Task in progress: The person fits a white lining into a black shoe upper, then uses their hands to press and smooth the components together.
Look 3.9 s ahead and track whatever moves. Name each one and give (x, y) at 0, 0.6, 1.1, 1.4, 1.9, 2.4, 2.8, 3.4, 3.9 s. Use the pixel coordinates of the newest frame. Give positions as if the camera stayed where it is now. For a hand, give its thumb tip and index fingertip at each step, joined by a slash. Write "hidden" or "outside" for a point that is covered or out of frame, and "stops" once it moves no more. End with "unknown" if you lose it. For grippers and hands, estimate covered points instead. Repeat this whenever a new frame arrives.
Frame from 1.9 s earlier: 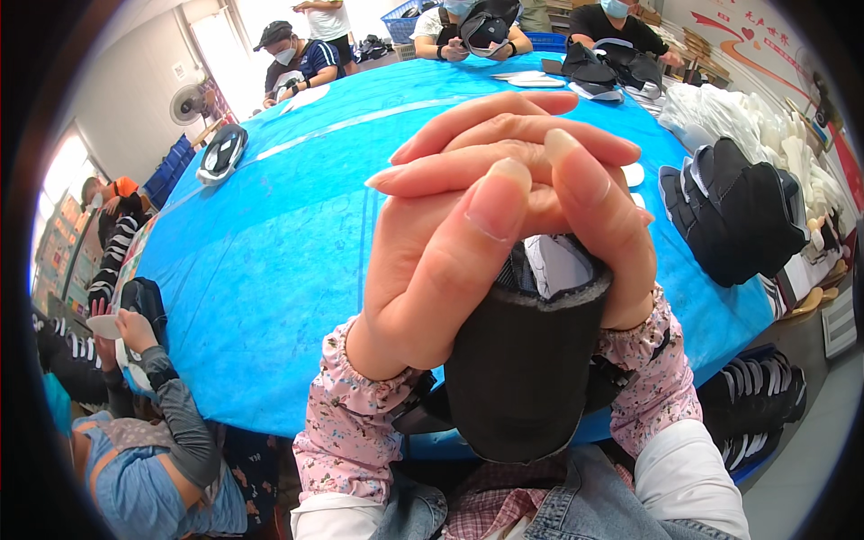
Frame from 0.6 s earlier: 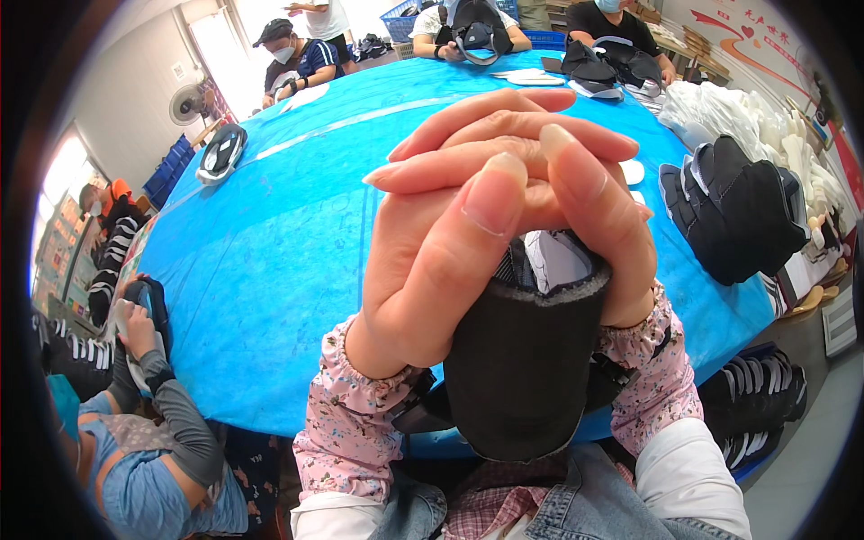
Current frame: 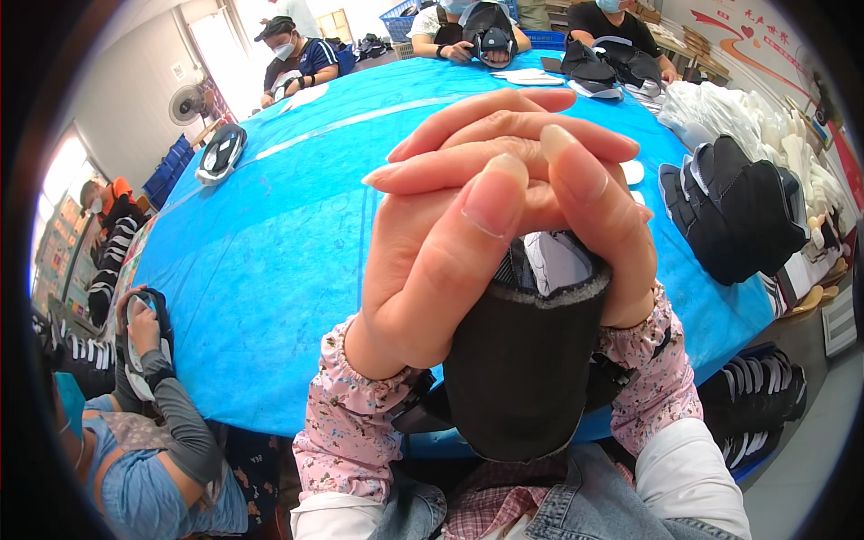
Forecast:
black shoe upper: (521, 351) (521, 354) (526, 350) (522, 354) (525, 304) (498, 264) (515, 271) (517, 274) (533, 299)
right hand: (564, 154)/(442, 185) (568, 154)/(449, 193) (543, 156)/(425, 180) (609, 155)/(434, 140) (692, 103)/outside outside/(543, 533) outside outside (730, 518)/(681, 535)

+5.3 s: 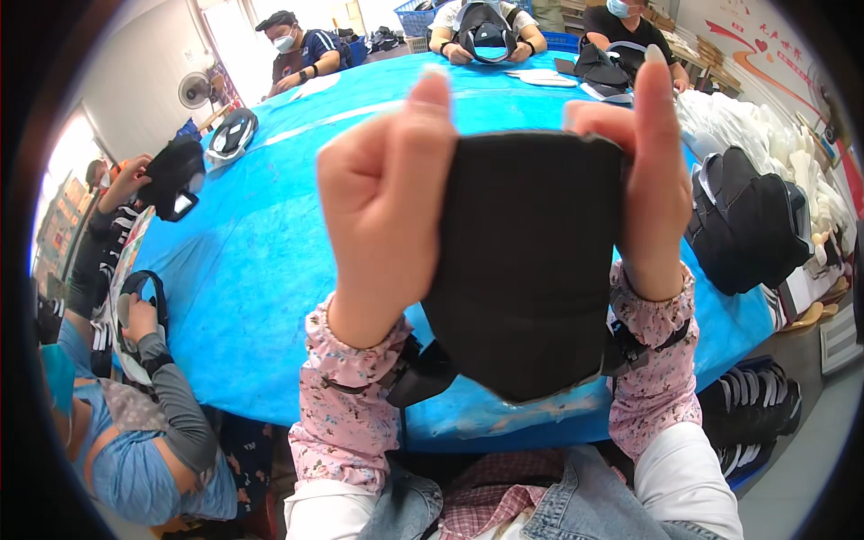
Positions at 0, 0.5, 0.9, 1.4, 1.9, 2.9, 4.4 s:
black shoe upper: (524, 259) (526, 280) (490, 256) (498, 269) (522, 271) (526, 273) (805, 213)
left hand: (422, 87)/(421, 183) (404, 113)/(469, 141) (338, 68)/(443, 138) (378, 75)/(440, 162) (506, 116)/(501, 168) (370, 75)/(478, 189) (274, 91)/(350, 16)
right hand: (641, 110)/(574, 109) (600, 116)/(516, 138) (606, 86)/(559, 173) (602, 98)/(563, 197) (508, 136)/(529, 175) (637, 127)/(570, 86) (826, 252)/(825, 237)

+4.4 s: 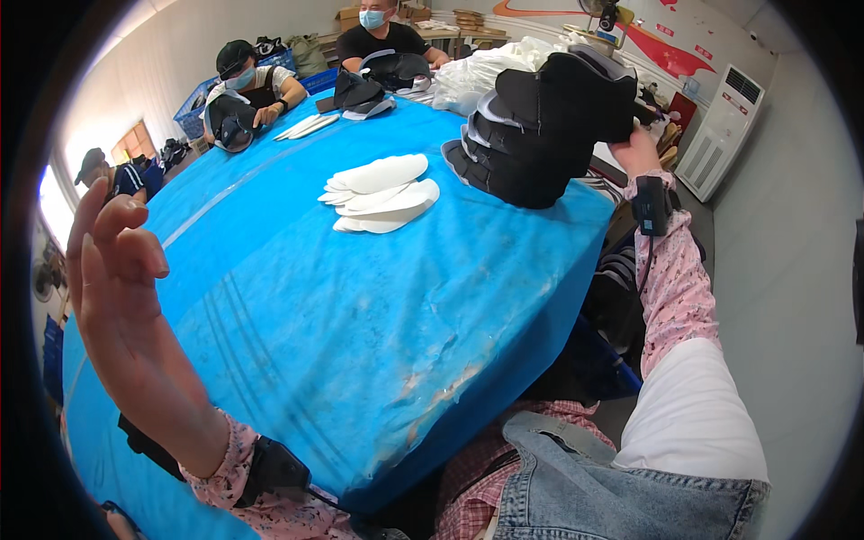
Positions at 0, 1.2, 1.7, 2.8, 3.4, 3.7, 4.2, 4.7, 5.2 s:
black shoe upper: (583, 97) (546, 107) stops
black shoe upper: (162, 427) (162, 427) (162, 427) (239, 277) (273, 300) (261, 298) (272, 226) (253, 206) (254, 225)
white oval lining piece: hidden (368, 191) (309, 252) (350, 241) (360, 246) (365, 249) (365, 249) hidden hidden
left hand: (85, 269)/(110, 180) (263, 285)/(256, 273) (156, 325)/(137, 313) (230, 289)/(208, 266) (188, 304)/(194, 300) (167, 322)/(181, 317) (285, 295)/(237, 260) (263, 269)/(235, 257) (270, 284)/(216, 257)
right hand: (628, 113)/(620, 103) (395, 193)/(401, 192) (336, 247)/(330, 258) (352, 233)/(348, 214) (345, 236)/(338, 227) (361, 206)/(357, 185) (324, 250)/(310, 260) (332, 254)/(317, 212) (345, 271)/(324, 222)

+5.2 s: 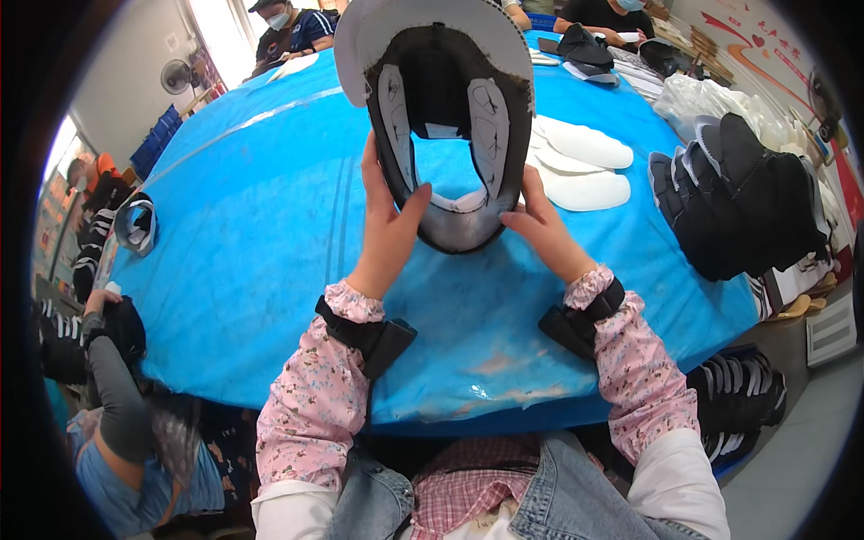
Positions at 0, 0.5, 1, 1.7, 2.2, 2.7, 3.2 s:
black shoe upper: (440, 119) (457, 140) (452, 145) (455, 144) (471, 147) (458, 139) (460, 140)
left hand: (424, 184)/(380, 128) (411, 178)/(395, 141) (405, 188)/(396, 156) (409, 187)/(403, 158) (416, 187)/(410, 154) (408, 186)/(400, 152) (409, 187)/(401, 153)
right hand: (505, 214)/(510, 155) (516, 185)/(508, 163) (508, 183)/(505, 174) (507, 185)/(502, 174) (533, 211)/(525, 177) (522, 214)/(538, 175) (526, 211)/(535, 174)

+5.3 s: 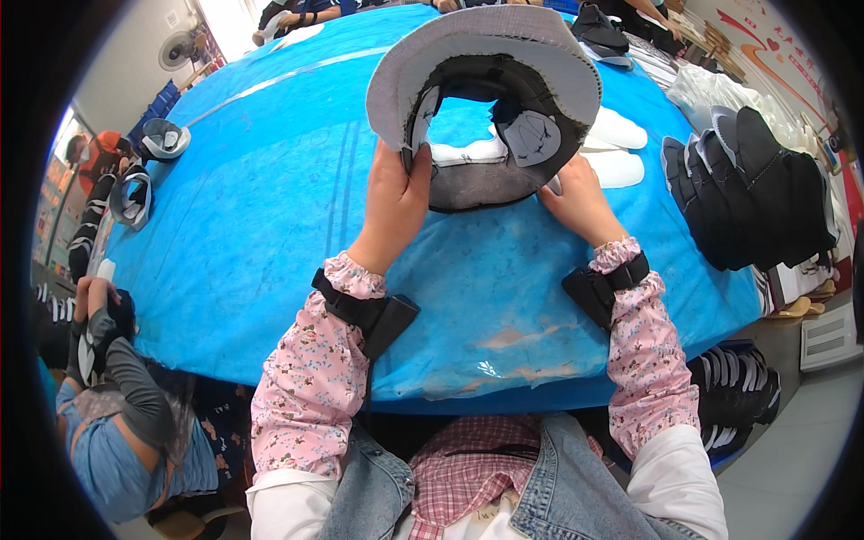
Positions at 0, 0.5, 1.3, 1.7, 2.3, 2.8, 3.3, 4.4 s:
black shoe upper: (483, 108) (486, 107) (493, 106) (468, 101) (458, 97) (505, 104) (474, 104) (538, 118)
white oval lining piece: (555, 184) (556, 183) (591, 149) (613, 92) (568, 254) (512, 232) (493, 263) (480, 232)
right hand: (540, 186)/(544, 154) (540, 186)/(545, 155) (600, 131)/(601, 119) (641, 127)/(640, 116) (556, 180)/(538, 175) (532, 161)/(511, 174) (514, 174)/(497, 202) (510, 172)/(496, 220)

